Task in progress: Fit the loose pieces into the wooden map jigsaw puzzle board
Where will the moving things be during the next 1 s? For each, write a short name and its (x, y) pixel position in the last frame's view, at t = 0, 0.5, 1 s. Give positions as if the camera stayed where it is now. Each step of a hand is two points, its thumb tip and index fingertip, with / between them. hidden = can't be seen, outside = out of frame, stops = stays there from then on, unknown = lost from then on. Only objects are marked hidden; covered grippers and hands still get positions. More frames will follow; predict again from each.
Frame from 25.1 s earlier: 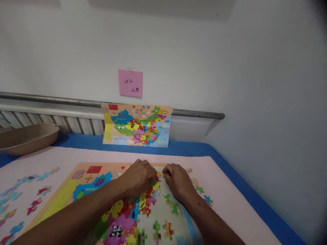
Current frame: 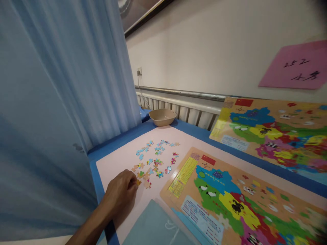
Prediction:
orange jigsaw piece: (138, 182) (240, 238) outside
left hand: (131, 184)/(134, 183) (235, 227)/(237, 231) outside

